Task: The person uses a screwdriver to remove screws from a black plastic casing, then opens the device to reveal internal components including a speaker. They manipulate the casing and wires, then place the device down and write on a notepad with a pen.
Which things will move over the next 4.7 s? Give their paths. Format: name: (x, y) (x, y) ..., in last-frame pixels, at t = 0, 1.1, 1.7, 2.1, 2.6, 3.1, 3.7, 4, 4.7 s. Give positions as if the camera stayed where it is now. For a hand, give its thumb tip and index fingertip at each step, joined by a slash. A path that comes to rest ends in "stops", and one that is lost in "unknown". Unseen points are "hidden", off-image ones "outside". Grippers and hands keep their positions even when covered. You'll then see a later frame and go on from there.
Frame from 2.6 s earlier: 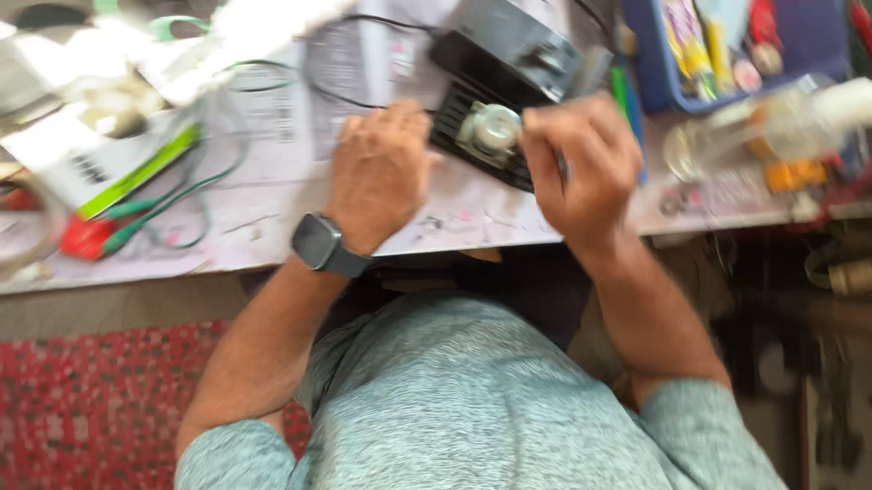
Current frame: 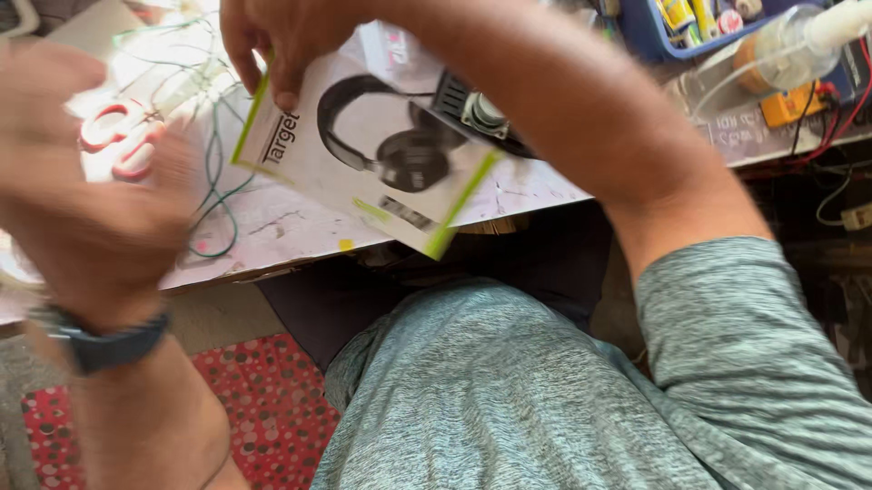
Target lined notepad: (368, 143) (382, 148) (367, 136) (364, 136) (367, 140) (382, 148) (353, 171) (342, 175) (355, 167)
clear spray bottle with white nozzle: (763, 61) (763, 61) (763, 61) (763, 61) (763, 61) (763, 61) (764, 99) (747, 105) (747, 105)
yellow and purple T7000 glue tube: (676, 14) (676, 14) (676, 14) (676, 14) (676, 14) (676, 14) (676, 14) (676, 14) outside
left hand: (181, 160)/(95, 135) (365, 152)/(361, 146) (180, 130)/(169, 135) (329, 193)/(293, 171) (365, 216)/(311, 167) (355, 200)/(333, 162) (323, 233)/(303, 170) (315, 235)/(289, 176) (327, 227)/(305, 166)
right hand: (245, 59)/(241, 34) (447, 192)/(453, 168) (421, 227)/(425, 189) (581, 169)/(597, 152) (612, 114)/(624, 101) (621, 140)/(629, 126) (741, 92)/(836, 75) (802, 110)/(860, 111) outside

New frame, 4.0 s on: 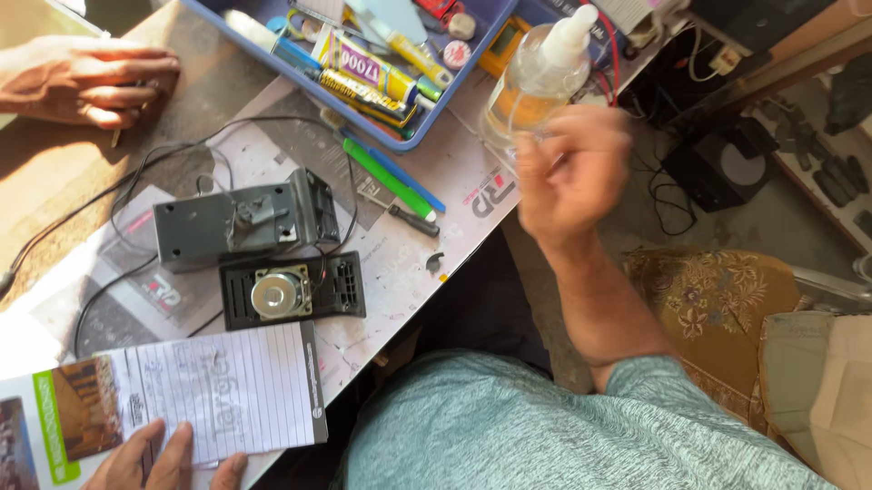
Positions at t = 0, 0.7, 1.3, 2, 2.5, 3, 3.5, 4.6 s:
Target lined notepad: (221, 392) (223, 383) (229, 379) (214, 375) (235, 344) (195, 395) (208, 373) (208, 350)
yellow and purple T7000 glue tube: (365, 68) (343, 33) (328, 9) (364, 8) (388, 7) stops
left hand: (235, 451)/(177, 425) (237, 443)/(184, 410) (243, 439)/(185, 416) (227, 430)/(177, 402) (245, 405)/(192, 377) (224, 451)/(167, 433) (236, 432)/(178, 414) (212, 417)/(159, 404)
right hand: (519, 129)/(555, 114) (354, 82)/(348, 63) (365, 64)/(365, 54) (362, 51)/(357, 44) (349, 360)/(332, 341) outside (414, 407)/(401, 418) (362, 311)/(351, 282)

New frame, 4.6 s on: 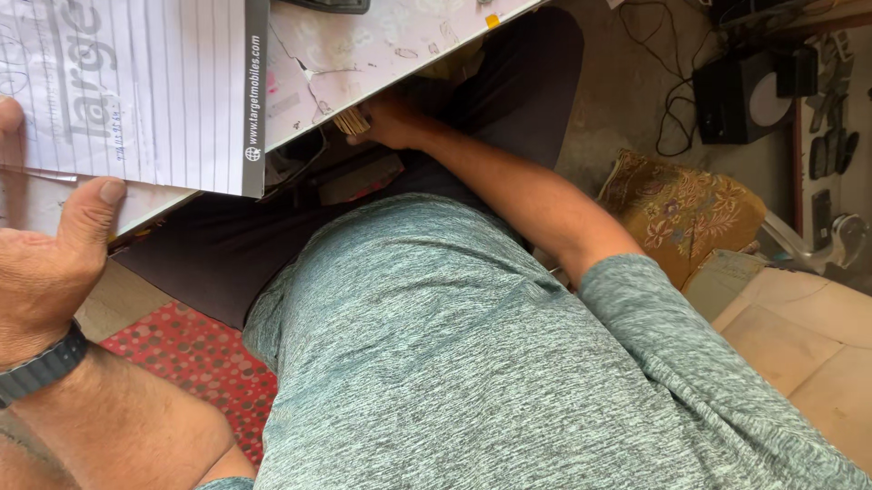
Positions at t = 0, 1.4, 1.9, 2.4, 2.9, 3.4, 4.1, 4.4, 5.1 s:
Target lined notepad: (123, 93) (183, 73) (159, 79) (83, 85) (133, 113) (119, 117) (143, 128) (135, 132) (97, 126)
pen tied with orange string: hidden hidden (349, 90) (169, 121) (281, 127) (355, 211) (254, 163) (294, 160) (214, 177)
left hand: (114, 189)/(28, 138) (200, 176)/(120, 125) (176, 173)/(88, 113) (121, 151)/(105, 140) (186, 183)/(16, 80) (186, 239)/outside (105, 179)/(61, 197) (85, 196)/(75, 230) (113, 173)/(28, 155)
right hand: (343, 145)/(339, 105) outside (409, 80)/(394, 60) (189, 185)/(121, 131) (207, 168)/(176, 66) (206, 292)/(281, 268) (166, 221)/(182, 182) (177, 227)/(213, 175) (186, 235)/(170, 191)

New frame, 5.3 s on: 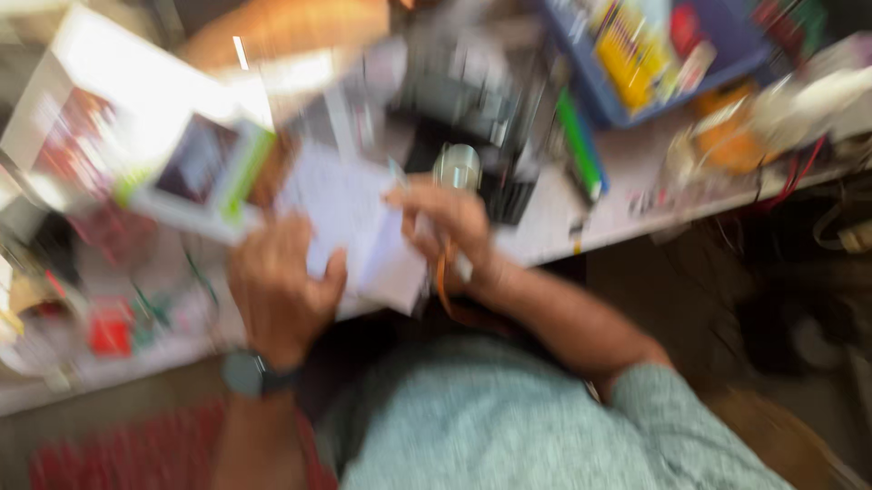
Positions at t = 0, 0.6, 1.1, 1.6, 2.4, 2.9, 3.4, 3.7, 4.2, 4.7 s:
Target lined notepad: (352, 225) (372, 223) (360, 222) (371, 232) (359, 212) (358, 208) (358, 204) (357, 201) (385, 214) (378, 206)
clear spray bottle with white nozzle: (756, 125) (756, 125) (756, 125) (756, 125) (756, 125) (722, 89) (690, 85) stops
pen tied with orange string: (439, 234) (524, 213) (432, 228) (492, 154) (685, 199) (767, 136) (754, 119) (754, 104) (632, 192) (550, 107)
left hand: (343, 249)/(311, 222) (365, 257)/(347, 238) (339, 253)/(328, 247) (269, 217)/(256, 218) (292, 222)/(251, 202) unknown
right hand: (402, 233)/(397, 204) (487, 237)/(508, 190) (395, 245)/(407, 216) (465, 227)/(468, 145) (633, 169)/(691, 162) (716, 115)/(775, 111) (726, 107)/(749, 101) (758, 85)/(771, 74) (563, 174)/(629, 147) (468, 153)/(539, 76)

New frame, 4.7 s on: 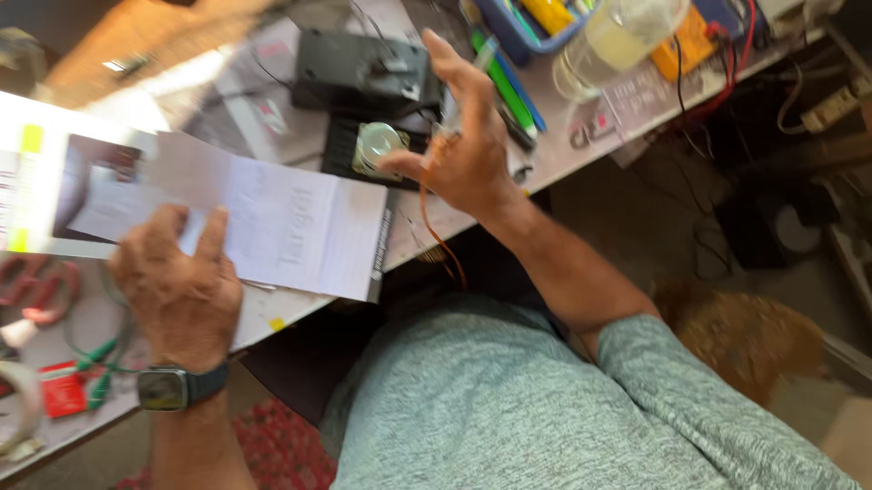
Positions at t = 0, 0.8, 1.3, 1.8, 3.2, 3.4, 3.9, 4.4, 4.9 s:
Target lined notepad: (302, 229) (287, 222) (292, 246) (297, 240) (288, 242) (281, 245) (283, 256) (275, 263) (270, 256)
pen tied with orange string: (461, 102) (264, 238) (252, 190) (253, 233) (406, 264) (376, 234) (375, 231) (369, 239) (328, 209)
left hand: (217, 253)/(221, 223) (195, 254)/(199, 232) (202, 254)/(161, 226) (190, 254)/(187, 228) (294, 274)/(232, 248) (325, 288)/(246, 258) (233, 278)/(226, 274) (188, 262)/(176, 259) (226, 274)/(210, 297)
right hand: (382, 165)/(442, 69) (278, 279)/(247, 252) (248, 229)/(223, 203) (257, 249)/(234, 242) (350, 249)/(338, 247) (349, 244)/(342, 237) (344, 244)/(343, 238) (336, 252)/(335, 245) (279, 244)/(299, 214)

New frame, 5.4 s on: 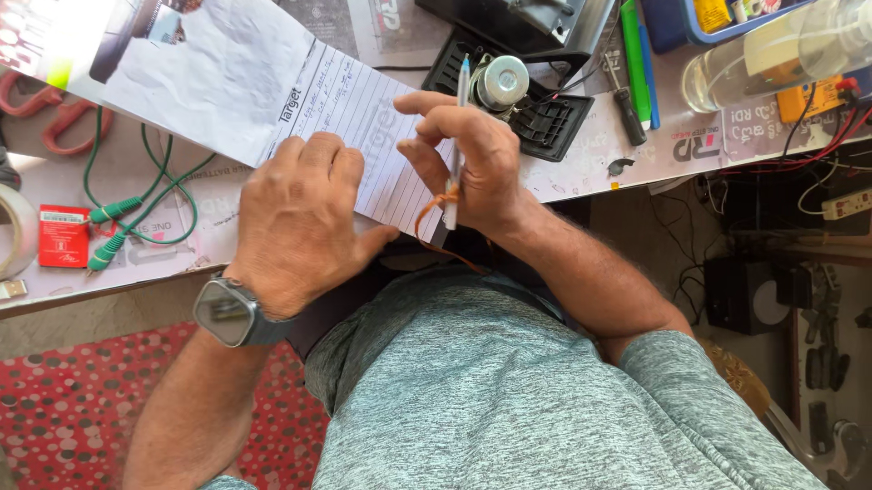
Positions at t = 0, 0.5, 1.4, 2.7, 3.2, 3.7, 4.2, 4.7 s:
Target lined notepad: (361, 139) (377, 148) (375, 149) (373, 164) (363, 170) (359, 154) (374, 147) (397, 154)
pen tied with orange string: (456, 142) (491, 210) (485, 180) (458, 162) (450, 168) (462, 199) (446, 201) (460, 217)
left hand: (393, 229)/(350, 176) (376, 216)/(344, 171) (351, 189)/(339, 191) (298, 176)/(263, 140) (312, 171)/(301, 159) (313, 169)/(303, 146) (337, 156)/(328, 121) (350, 159)/(334, 128)
right hand: (402, 147)/(430, 131) (442, 187)/(417, 162) (454, 165)/(443, 155) (413, 168)/(404, 143) (401, 177)/(395, 156) (408, 173)/(395, 161) (412, 190)/(408, 163) (422, 203)/(424, 172)

